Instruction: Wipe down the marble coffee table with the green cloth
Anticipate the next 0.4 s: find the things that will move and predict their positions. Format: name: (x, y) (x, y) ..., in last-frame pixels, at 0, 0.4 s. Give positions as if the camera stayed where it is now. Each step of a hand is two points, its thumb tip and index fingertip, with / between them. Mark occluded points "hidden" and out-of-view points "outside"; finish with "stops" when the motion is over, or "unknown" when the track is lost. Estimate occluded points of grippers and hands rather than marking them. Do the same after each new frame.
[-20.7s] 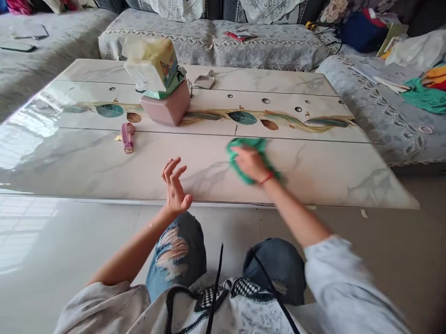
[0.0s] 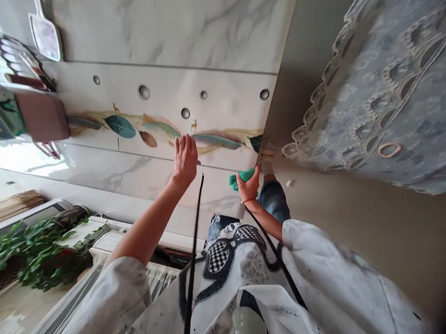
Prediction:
green cleaning cloth: (242, 178) outside
left hand: (198, 161)/(196, 140) (226, 183)/(223, 162)
right hand: (240, 178)/(252, 167) outside

